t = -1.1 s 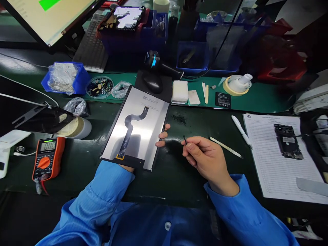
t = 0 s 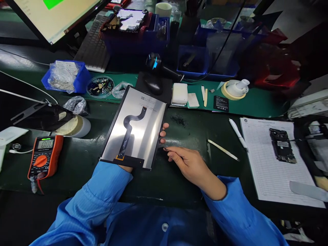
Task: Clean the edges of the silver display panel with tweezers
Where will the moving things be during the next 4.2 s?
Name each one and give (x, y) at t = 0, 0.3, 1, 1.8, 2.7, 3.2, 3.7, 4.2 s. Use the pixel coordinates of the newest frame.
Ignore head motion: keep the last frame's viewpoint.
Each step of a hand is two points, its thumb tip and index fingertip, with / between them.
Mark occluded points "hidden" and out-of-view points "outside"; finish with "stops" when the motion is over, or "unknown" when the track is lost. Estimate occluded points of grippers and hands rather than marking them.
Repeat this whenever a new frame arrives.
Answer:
metal tweezers: (167, 150) (168, 152) (169, 153) (168, 154) (167, 155) stops
left hand: (137, 114)/(167, 125) (136, 116)/(166, 125) (136, 118)/(165, 125) (139, 117)/(166, 125) (145, 117)/(166, 126) (139, 116)/(163, 122) (144, 118)/(166, 123) (143, 119)/(165, 123)
right hand: (168, 153)/(163, 150) (168, 152)/(165, 153) (166, 155)/(164, 152) (165, 156)/(164, 153) (165, 157)/(161, 153) stops

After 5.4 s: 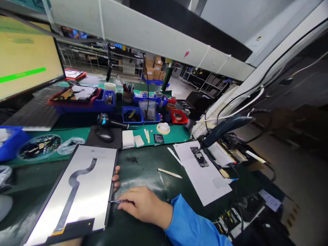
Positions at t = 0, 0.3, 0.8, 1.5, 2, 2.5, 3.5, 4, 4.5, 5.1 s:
silver display panel with flex cable: (79, 193) (85, 187) (86, 186) (86, 185) (87, 185) (86, 185) outside outside outside outside
metal tweezers: (120, 202) (123, 201) (121, 200) (122, 200) (121, 200) (123, 195) (130, 216) (119, 229) (121, 243) (122, 241)
pale wooden stick: (170, 174) (170, 174) (170, 174) (170, 174) (170, 174) (170, 174) (170, 174) (166, 178) (151, 219) (152, 221)
left hand: (108, 165)/(116, 168) (100, 169)/(119, 166) (99, 166)/(117, 165) (96, 168)/(119, 167) (102, 169)/(121, 168) (93, 169)/(119, 169) unknown
right hand: (117, 208)/(115, 203) (121, 203)/(117, 199) (121, 203)/(117, 199) (121, 201)/(117, 201) (120, 203)/(117, 199) (124, 197)/(118, 194) (140, 220)/(138, 213) (168, 182)/(170, 185) (142, 230)/(139, 227) (141, 229)/(136, 230)

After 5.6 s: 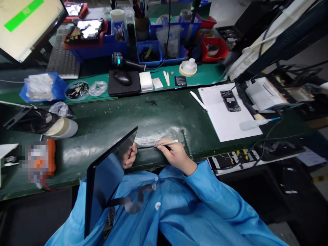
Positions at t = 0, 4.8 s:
silver display panel with flex cable: (109, 178) (98, 131)
metal tweezers: (146, 146) (137, 107)
left hand: (135, 144)/(133, 150) (121, 110)/(118, 109)
right hand: (159, 146)/(155, 147) (163, 102)/(159, 106)

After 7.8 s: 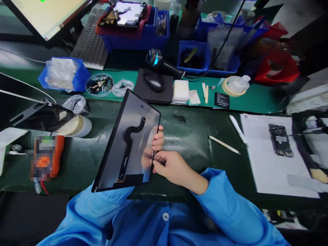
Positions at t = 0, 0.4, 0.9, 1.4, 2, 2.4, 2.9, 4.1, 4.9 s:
silver display panel with flex cable: (129, 142) (126, 142) (125, 143) (124, 143) (122, 142) (118, 143) (118, 143) (120, 141) (123, 139)
metal tweezers: (160, 160) (160, 157) (160, 157) (161, 156) (165, 151) (156, 156) (155, 155) (156, 157) (160, 159)
right hand: (154, 164)/(155, 171) (153, 163)/(155, 172) (153, 164)/(157, 172) (154, 162)/(156, 172) (160, 155)/(157, 157) (160, 158)/(155, 152) (159, 156)/(154, 153) (159, 158)/(155, 158) (158, 162)/(153, 158)

